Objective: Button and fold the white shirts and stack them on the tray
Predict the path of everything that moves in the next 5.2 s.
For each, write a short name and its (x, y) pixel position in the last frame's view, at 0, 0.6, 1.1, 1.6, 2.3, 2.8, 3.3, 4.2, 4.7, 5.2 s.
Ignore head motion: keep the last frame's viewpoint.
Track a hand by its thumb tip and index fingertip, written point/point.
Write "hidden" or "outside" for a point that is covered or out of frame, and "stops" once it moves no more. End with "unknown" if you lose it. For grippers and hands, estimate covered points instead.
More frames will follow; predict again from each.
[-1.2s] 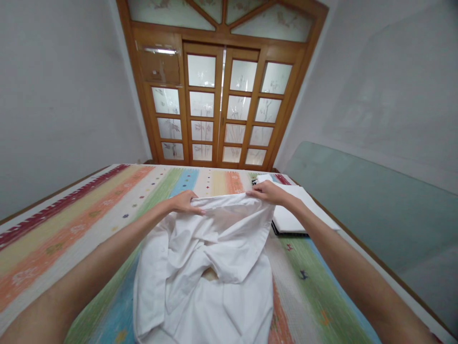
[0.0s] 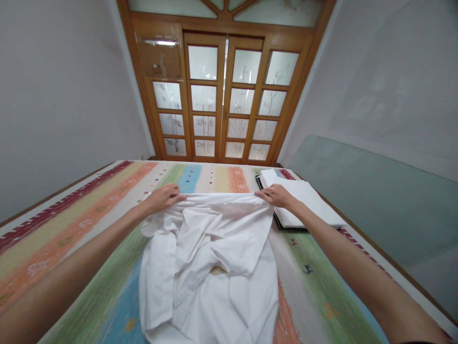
left hand: (186, 197)/(178, 204) (177, 194)/(170, 200) (185, 198)/(185, 202) (177, 198)/(179, 202) (214, 206)/(213, 208) (208, 199)/(206, 199) (202, 198)/(204, 202) (198, 200)/(199, 203) (198, 203)/(195, 207) (173, 211)/(168, 206)
right hand: (255, 194)/(262, 201) (258, 203)/(263, 206) (250, 203)/(253, 203) (219, 205)/(220, 206) (223, 203)/(229, 206) (235, 200)/(235, 201) (242, 201)/(237, 202) (255, 200)/(253, 203) (255, 199)/(252, 201) (263, 209)/(265, 211)

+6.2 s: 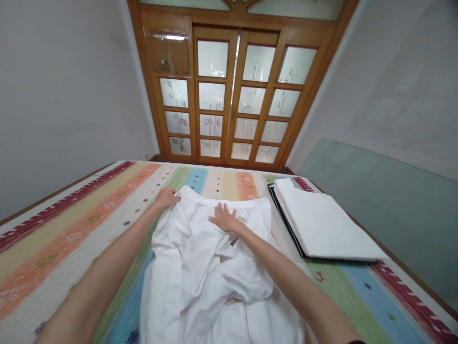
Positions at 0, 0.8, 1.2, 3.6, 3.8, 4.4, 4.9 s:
white long-sleeved button-up shirt: (218, 268) (226, 259) (226, 259) (210, 248) (213, 250) (231, 265) (227, 261)
left hand: (180, 199)/(176, 200) (179, 217)/(166, 223) (185, 291)/(172, 288) unknown
right hand: (210, 216)/(214, 208) (227, 204)/(229, 202) (263, 255)/(278, 279) (369, 249)/(368, 239) (331, 235)/(326, 224) (220, 242)/(218, 225) (223, 240)/(220, 227)

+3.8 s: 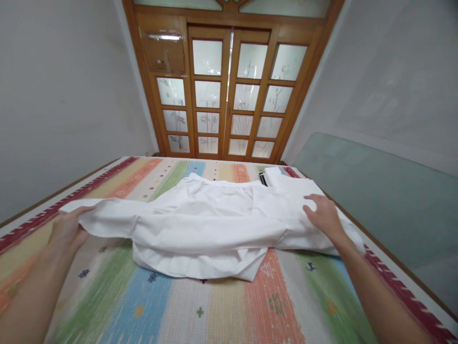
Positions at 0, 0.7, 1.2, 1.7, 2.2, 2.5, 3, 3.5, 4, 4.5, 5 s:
white long-sleeved button-up shirt: (211, 228) (224, 230) (222, 232) (222, 232) (223, 230) (221, 231) (227, 241) (227, 248) (221, 253) (227, 245) (220, 247)
right hand: (303, 206)/(302, 199) (216, 215)/(214, 203) (218, 216)/(216, 207) (216, 223)/(216, 210) (273, 255)/(281, 273) (254, 263)/(257, 267) (297, 264)/(309, 276) (327, 247)/(340, 244) (241, 243)/(229, 244) (201, 296)/(198, 291) (265, 266)/(271, 273)

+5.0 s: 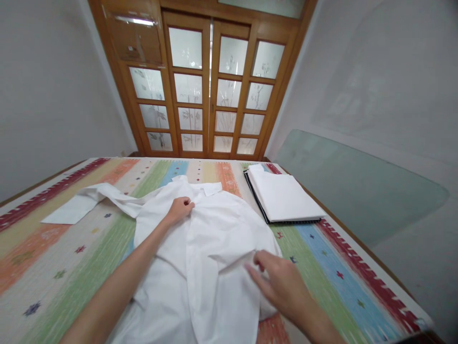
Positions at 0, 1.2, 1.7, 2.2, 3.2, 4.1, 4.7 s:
white long-sleeved button-up shirt: (204, 253) (203, 248) (204, 241) (205, 237) stops
left hand: (192, 205)/(188, 209) (204, 206)/(201, 209) (199, 206)/(202, 207) (201, 202)/(205, 200) (197, 217)/(191, 221) (180, 188)/(179, 191) (181, 184)/(183, 185)

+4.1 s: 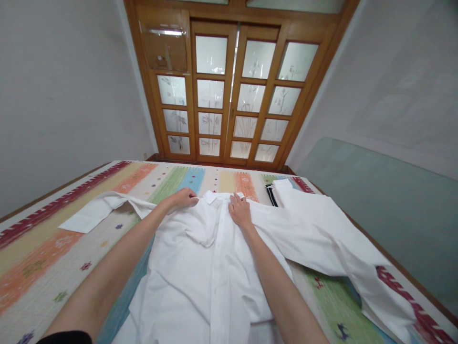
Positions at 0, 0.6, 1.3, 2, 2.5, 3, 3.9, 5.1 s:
left hand: (195, 201)/(194, 203) (196, 195)/(198, 196) (209, 207)/(202, 194) (206, 201)/(202, 192) (206, 194)/(206, 194) (205, 193)/(205, 194) (203, 202)/(203, 201) (131, 215)/(141, 204)
right hand: (230, 204)/(231, 196) (230, 203)/(230, 197) (218, 195)/(217, 193) (220, 198)/(221, 200) (221, 197)/(221, 199) (223, 197)/(221, 198) (220, 195)/(223, 195) (226, 221)/(228, 210)

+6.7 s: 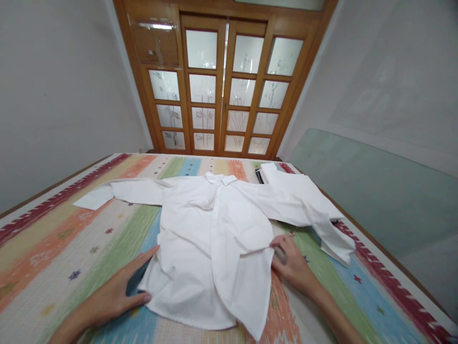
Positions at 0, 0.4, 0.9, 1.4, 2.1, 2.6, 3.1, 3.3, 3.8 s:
left hand: (148, 292)/(155, 249) (143, 290)/(153, 271) (115, 283)/(121, 278) (122, 292)/(123, 290) (107, 314)/(118, 305) (149, 277)/(155, 263) (196, 203)/(194, 195) (198, 200)/(194, 192) (201, 189)/(197, 183)
right hand: (272, 258)/(268, 248) (272, 255)/(266, 255) (313, 262)/(311, 263) (311, 291)/(311, 293) (328, 324)/(318, 317) (287, 254)/(287, 262) unknown

